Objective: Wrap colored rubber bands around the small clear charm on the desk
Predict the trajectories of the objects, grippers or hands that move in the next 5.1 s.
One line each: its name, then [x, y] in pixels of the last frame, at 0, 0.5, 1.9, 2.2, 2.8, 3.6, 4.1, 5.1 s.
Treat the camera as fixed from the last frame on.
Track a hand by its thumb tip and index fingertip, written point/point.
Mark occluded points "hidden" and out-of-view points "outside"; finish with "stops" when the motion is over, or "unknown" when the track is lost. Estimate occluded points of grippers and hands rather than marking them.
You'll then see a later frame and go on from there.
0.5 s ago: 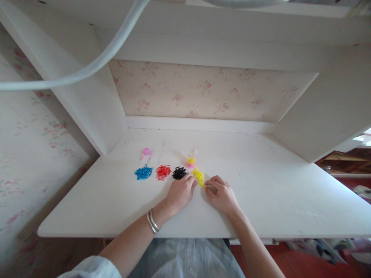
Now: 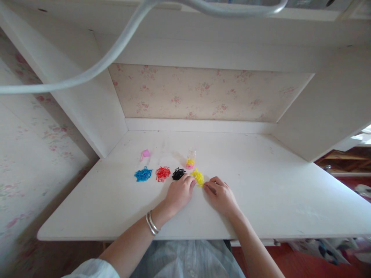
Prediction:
yellow rubber band: hidden [192, 171] [193, 151] [192, 152] hidden hidden hidden hidden
left hand: [195, 182]/[195, 182] [191, 173]/[192, 173] [190, 149]/[191, 149] [190, 148]/[190, 148] [189, 149]/[190, 150] [204, 188]/[200, 186] [201, 187]/[199, 189] [199, 186]/[198, 186]
right hand: [207, 186]/[203, 187] [209, 183]/[205, 184] [209, 183]/[205, 184] [209, 184]/[205, 184] [209, 184]/[206, 184] [197, 148]/[196, 150] [194, 148]/[193, 148] [206, 178]/[203, 176]

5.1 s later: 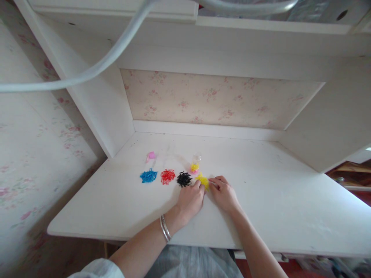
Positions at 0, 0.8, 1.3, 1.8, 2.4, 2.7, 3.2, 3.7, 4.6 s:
yellow rubber band: hidden hidden [202, 176] [197, 152] [199, 153] [200, 155] hidden hidden hidden
left hand: [204, 191]/[203, 191] [205, 189]/[204, 189] [202, 176]/[202, 180] [198, 148]/[197, 152] [199, 150]/[199, 151] [200, 153]/[199, 153] [197, 153]/[197, 155] [208, 190]/[205, 190] [203, 190]/[202, 191]
right hand: [212, 183]/[208, 181] [210, 184]/[208, 185] [212, 182]/[209, 183] [212, 182]/[210, 183] [213, 181]/[209, 183] [213, 181]/[209, 183] [213, 181]/[209, 182] [217, 178]/[214, 182] [211, 161]/[208, 159]

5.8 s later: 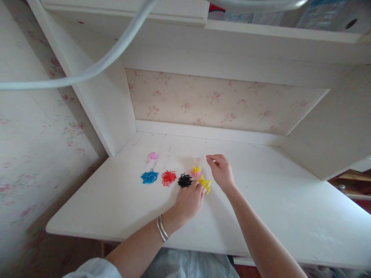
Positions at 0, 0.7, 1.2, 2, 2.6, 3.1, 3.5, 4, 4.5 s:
yellow rubber band: hidden [204, 178] [200, 154] hidden hidden hidden hidden hidden hidden
left hand: [204, 191]/[201, 191] [202, 179]/[203, 181] [199, 153]/[198, 155] [198, 158]/[199, 159] [203, 194]/[201, 192] stops
right hand: [209, 158]/[205, 158] [214, 185]/[211, 184] [215, 185]/[211, 184] [215, 185]/[210, 184] [214, 186]/[211, 186] [213, 186]/[212, 186] [215, 185]/[212, 186] [220, 179]/[217, 181] [207, 153]/[205, 154]

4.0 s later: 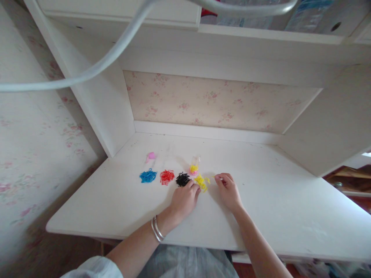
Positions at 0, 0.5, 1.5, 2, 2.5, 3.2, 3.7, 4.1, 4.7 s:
yellow rubber band: hidden hidden [198, 176] [197, 152] hidden hidden hidden hidden hidden
left hand: [199, 190]/[200, 190] [200, 190]/[198, 190] [196, 177]/[198, 178] [196, 149]/[198, 152] [194, 152]/[196, 153] [203, 195]/[201, 194] [202, 192]/[200, 193] [200, 191]/[202, 193] [196, 162]/[196, 164]
right hand: [217, 177]/[214, 179] [203, 151]/[202, 152] [210, 177]/[209, 174] [209, 180]/[209, 181] [213, 181]/[210, 183] [204, 153]/[203, 155] [197, 153]/[197, 155] [209, 168]/[208, 169] [209, 181]/[207, 181]

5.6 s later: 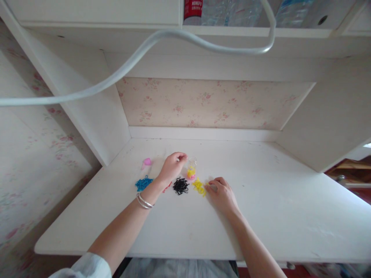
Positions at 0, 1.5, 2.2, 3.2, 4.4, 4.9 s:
left hand: [186, 157]/[188, 157] [202, 204]/[201, 204] [201, 203]/[199, 203] [194, 193]/[195, 193] stops
right hand: [208, 185]/[208, 185] [196, 155]/[196, 157] [202, 162]/[202, 165] [211, 190]/[209, 192] [199, 158]/[197, 156] [202, 160]/[200, 157]

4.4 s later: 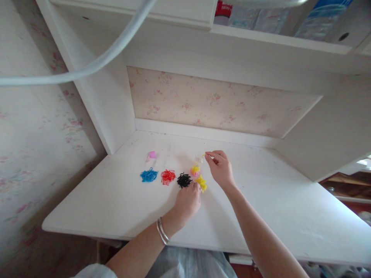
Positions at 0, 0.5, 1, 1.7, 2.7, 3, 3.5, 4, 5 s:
left hand: [200, 190]/[198, 190] [200, 188]/[199, 190] [197, 160]/[196, 162] [203, 155]/[200, 155] unknown
right hand: [208, 155]/[205, 154] [210, 158]/[208, 155] [214, 181]/[210, 180] [211, 185]/[208, 183] [210, 186]/[206, 182] [210, 186]/[206, 187] [209, 188]/[206, 187] [210, 186]/[207, 186] [213, 183]/[210, 183]

